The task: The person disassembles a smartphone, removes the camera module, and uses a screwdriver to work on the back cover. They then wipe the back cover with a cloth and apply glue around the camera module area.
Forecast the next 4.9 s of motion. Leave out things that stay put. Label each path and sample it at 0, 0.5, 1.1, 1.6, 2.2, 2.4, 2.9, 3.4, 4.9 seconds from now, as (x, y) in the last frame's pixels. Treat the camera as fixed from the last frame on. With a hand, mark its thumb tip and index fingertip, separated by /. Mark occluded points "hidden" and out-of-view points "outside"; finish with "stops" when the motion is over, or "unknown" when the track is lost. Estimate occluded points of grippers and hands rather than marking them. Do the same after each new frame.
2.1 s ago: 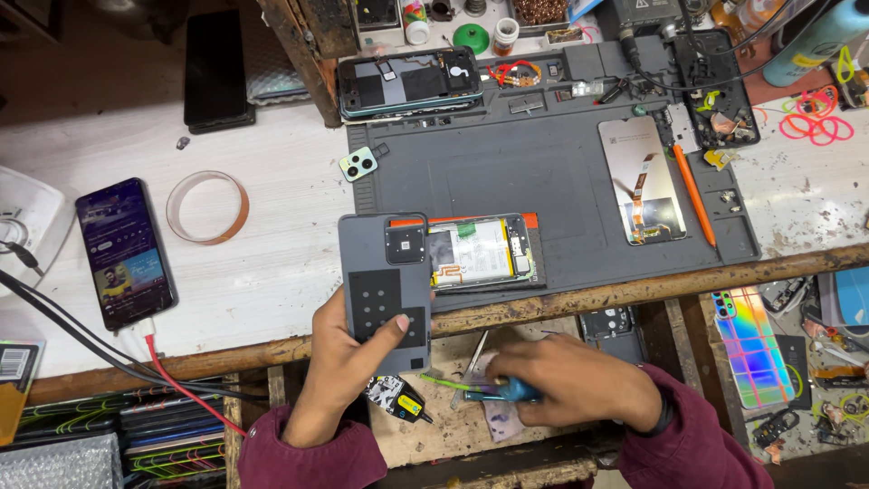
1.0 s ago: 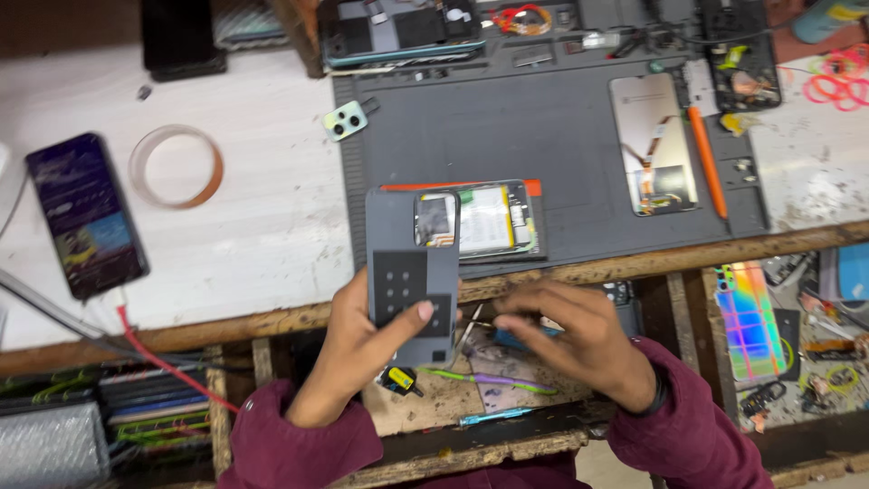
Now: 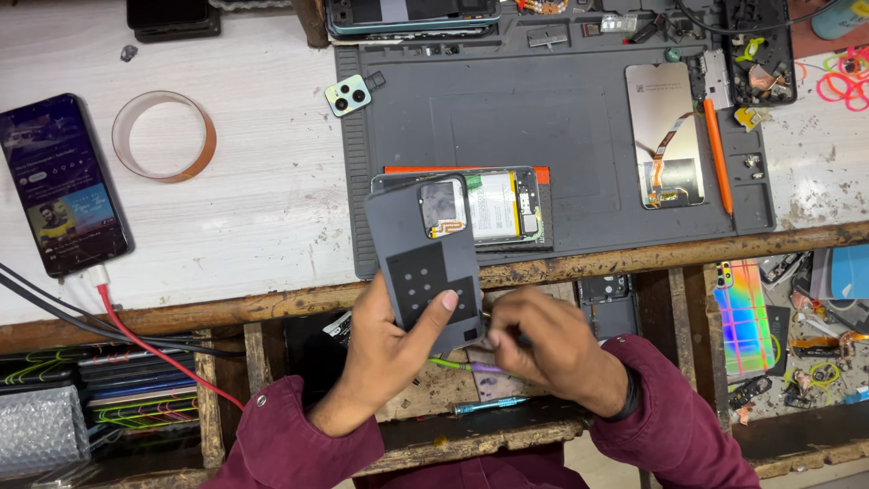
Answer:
grey phone back cover: (425, 266) (389, 248) (442, 283) (411, 263) (372, 240) (367, 236) (381, 237) (383, 245) (564, 146)
opened smartphone with printed screen film: (464, 209) (464, 209) (464, 209) (464, 209) (464, 209) (464, 209) (464, 209) (464, 209) (450, 200)
light green camera module cover: (348, 96) (348, 96) (348, 96) (348, 96) (348, 96) (348, 96) (348, 96) (348, 96) (379, 180)
left hand: (447, 298)/(437, 272) (416, 274)/(409, 246) (463, 313)/(456, 283) (437, 291)/(429, 265) (400, 267)/(392, 235) (390, 261)/(382, 232) (394, 269)/(389, 239) (391, 274)/(394, 250) (374, 209)/(367, 172)
right hand: (492, 331)/(500, 323) (498, 326)/(506, 315) (492, 318)/(501, 305) (505, 345)/(515, 343) (488, 379)/(512, 372) (473, 410)/(482, 382) (481, 385)/(459, 364) (481, 371)/(461, 348) (498, 236)/(501, 216)

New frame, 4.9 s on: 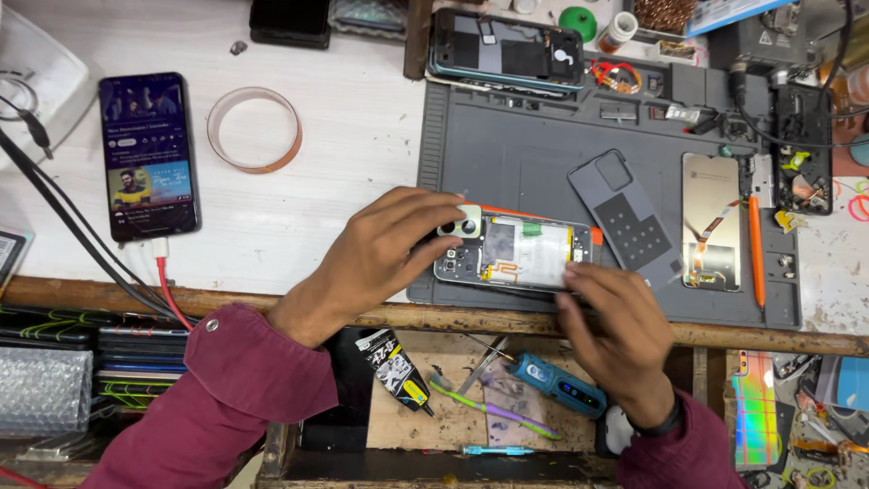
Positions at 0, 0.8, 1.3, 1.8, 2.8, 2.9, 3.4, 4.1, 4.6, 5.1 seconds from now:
opened smartphone with printed screen film: (513, 250) (496, 249) (503, 247) (514, 247) (513, 246) (512, 244) (516, 254) (516, 261) (508, 264) (503, 261)
light green camera module cover: (460, 221) (459, 235) (459, 262) (466, 263) (468, 259) (466, 259) (468, 268) (464, 275) stops
small dark SIM tray: (487, 159) (487, 159) (487, 159) (487, 159) (487, 159) (487, 159) (487, 159) (509, 169) (494, 215) (457, 217)
left hand: (452, 247)/(454, 214) (460, 257)/(454, 188) (437, 216)/(437, 199) (441, 300)/(448, 271) (456, 294)/(455, 264) (459, 288)/(451, 262) (470, 285)/(447, 209) (467, 291)/(458, 211) (464, 297)/(465, 216) (464, 297)/(471, 217)
right hand: (561, 293)/(571, 276) (486, 246)/(481, 211) (480, 289)/(463, 263) (486, 293)/(474, 268) (519, 258)/(512, 240) (510, 259)/(506, 245) (525, 234)/(524, 207) (519, 188)/(520, 152) (523, 231)/(523, 205) (492, 242)/(493, 220)

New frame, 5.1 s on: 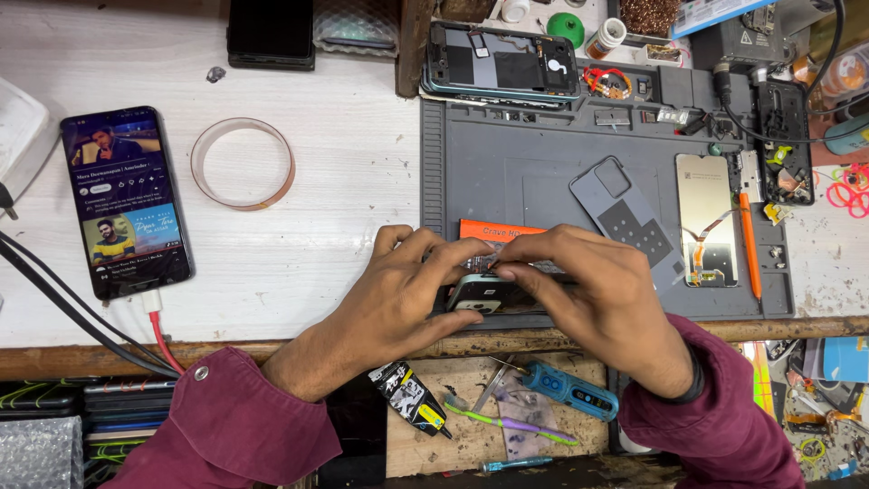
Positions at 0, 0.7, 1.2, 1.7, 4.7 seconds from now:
opened smartphone with printed screen film: (523, 292) (551, 260) (546, 282) (540, 279) (576, 323)
left hand: (478, 326)/(486, 245) (475, 331)/(464, 203) (479, 334)/(481, 232) (474, 323)/(486, 226) (378, 28)/outside
right hand: (512, 274)/(514, 252) (580, 282)/(567, 247) (538, 331)/(545, 262) (560, 377)/(562, 337) (673, 72)/(683, 19)

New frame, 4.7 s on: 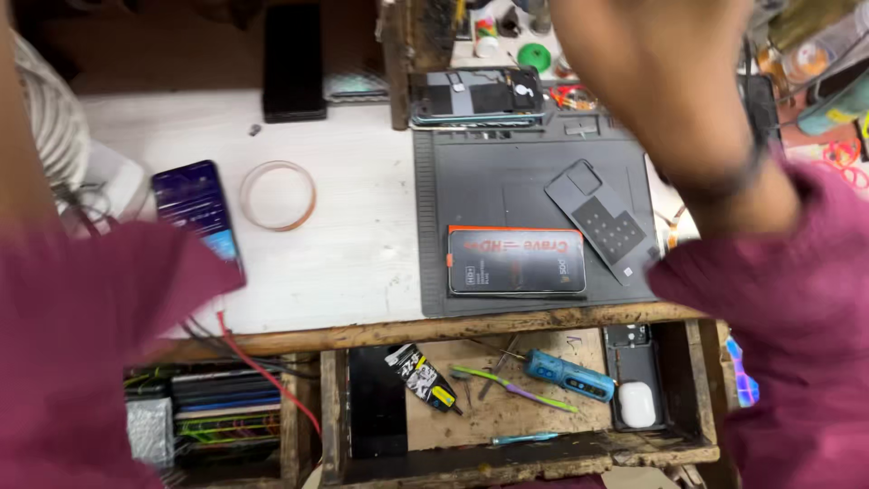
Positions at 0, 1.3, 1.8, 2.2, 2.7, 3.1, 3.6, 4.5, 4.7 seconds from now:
opened smartphone with printed screen film: (516, 261) (515, 296) (517, 295) (521, 286) (534, 281) (542, 278) (552, 280) (557, 270) (558, 270)
stained pale pink cloth: hidden (462, 241) (472, 229) (479, 225) (511, 224) (561, 226) (564, 233) (654, 276) (654, 283)
left hand: (379, 94)/(362, 50) (547, 353)/(552, 313) (548, 348)/(545, 316) (547, 345)/(542, 317) (548, 348)/(548, 321) (550, 347)/(552, 321) (547, 346)/(555, 319) stops
right hand: (556, 99)/(540, 72) (491, 281)/(462, 260) (502, 296)/(469, 273) (503, 283)/(476, 257) (526, 282)/(498, 253) (590, 285)/(553, 258) (580, 285)/(552, 257) (650, 344)/(631, 307) (651, 348)/(629, 308)

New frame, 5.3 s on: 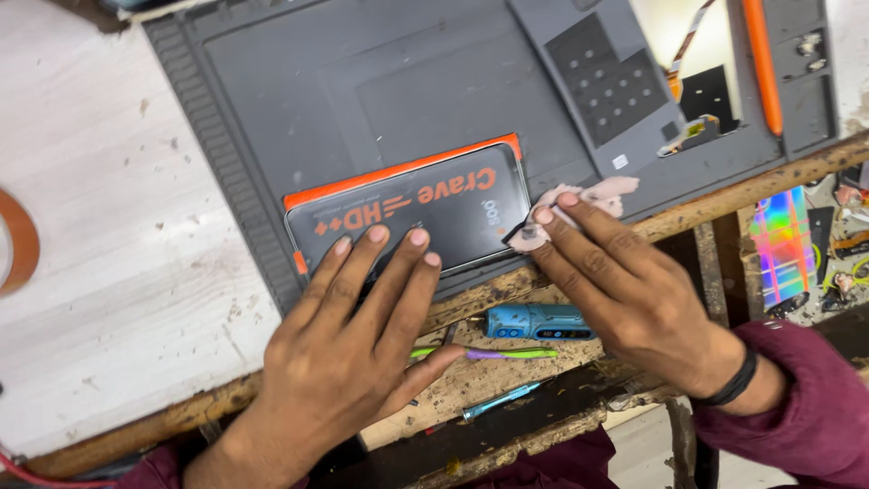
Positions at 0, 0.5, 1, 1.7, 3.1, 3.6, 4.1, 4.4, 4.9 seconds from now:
opened smartphone with printed screen film: (409, 217) (413, 224) (400, 226) (413, 229) (410, 235) (414, 234) (412, 247) (412, 229) (404, 226)
stained pale pink cloth: (570, 209) (493, 206) (453, 231) (480, 224) (440, 263) (428, 255) (583, 240) (446, 366) (446, 366)
left hand: (452, 341)/(425, 260) (366, 274)/(388, 220) (351, 261)/(370, 208) (336, 266)/(355, 166) (341, 276)/(353, 178) (338, 275)/(367, 171) (346, 279)/(372, 187) (281, 185)/(268, 167) (365, 285)/(298, 210)
right hand: (555, 270)/(532, 235) (491, 291)/(462, 273) (441, 306)/(423, 279) (439, 312)/(422, 280) (422, 340)/(396, 306) (418, 334)/(393, 301) (598, 309)/(567, 276) (505, 368)/(511, 351) (490, 274)/(457, 147)

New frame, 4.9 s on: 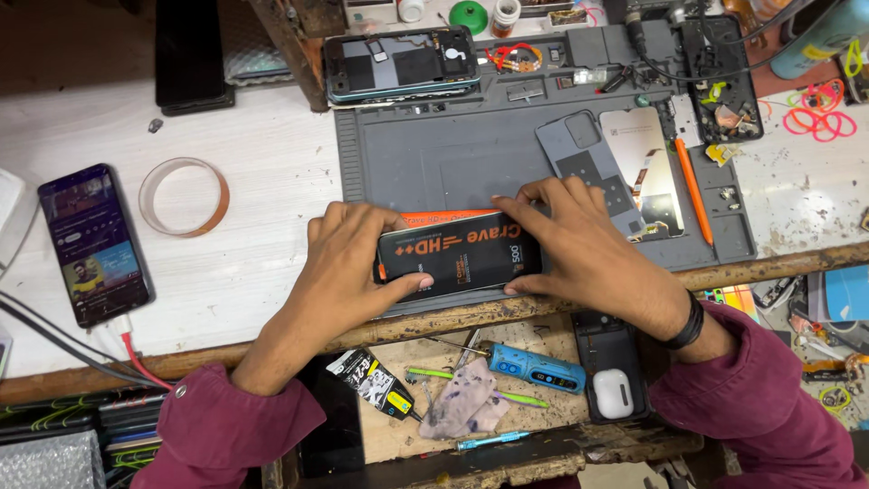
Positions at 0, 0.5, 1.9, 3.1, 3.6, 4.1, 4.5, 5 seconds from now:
grey phone back cover: (589, 168) (589, 168) (585, 168) (555, 165) stops
opened smartphone with printed screen film: (459, 257) (463, 234) (464, 244) (460, 251) stops
light green camera module cover: hidden (417, 237) (415, 265) stops
blue glue tube: hidden hidden hidden hidden (787, 16) (467, 208) (455, 203) (450, 206)
left hand: (427, 286)/(399, 228) (413, 263)/(409, 236) (417, 292)/(407, 213) (403, 264)/(384, 196) (393, 237)/(375, 206) (375, 239)/(358, 226) (362, 240)/(347, 234) (355, 243)/(338, 233)
right hand: (514, 298)/(502, 204) (538, 252)/(527, 232) (576, 221)/(609, 171) (787, 51)/(792, 41) (767, 41)/(763, 21) (481, 180)/(414, 197) (489, 164)/(433, 191) (491, 172)/(436, 191)

